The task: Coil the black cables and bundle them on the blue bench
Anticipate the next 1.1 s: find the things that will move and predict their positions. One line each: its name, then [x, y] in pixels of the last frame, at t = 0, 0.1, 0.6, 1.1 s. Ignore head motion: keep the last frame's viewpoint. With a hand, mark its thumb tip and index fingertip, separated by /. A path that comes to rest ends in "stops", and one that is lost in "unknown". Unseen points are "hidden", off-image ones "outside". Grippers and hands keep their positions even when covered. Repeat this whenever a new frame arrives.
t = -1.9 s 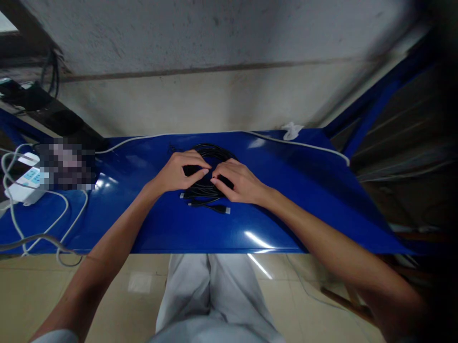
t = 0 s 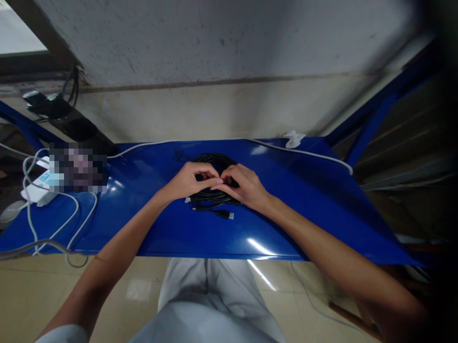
left hand: [223, 182]/[217, 182] [221, 178]/[216, 178] [172, 138]/[169, 143] [164, 142]/[162, 143]
right hand: [215, 189]/[221, 181] [214, 190]/[220, 179] [213, 218]/[213, 191] [213, 211]/[209, 195]

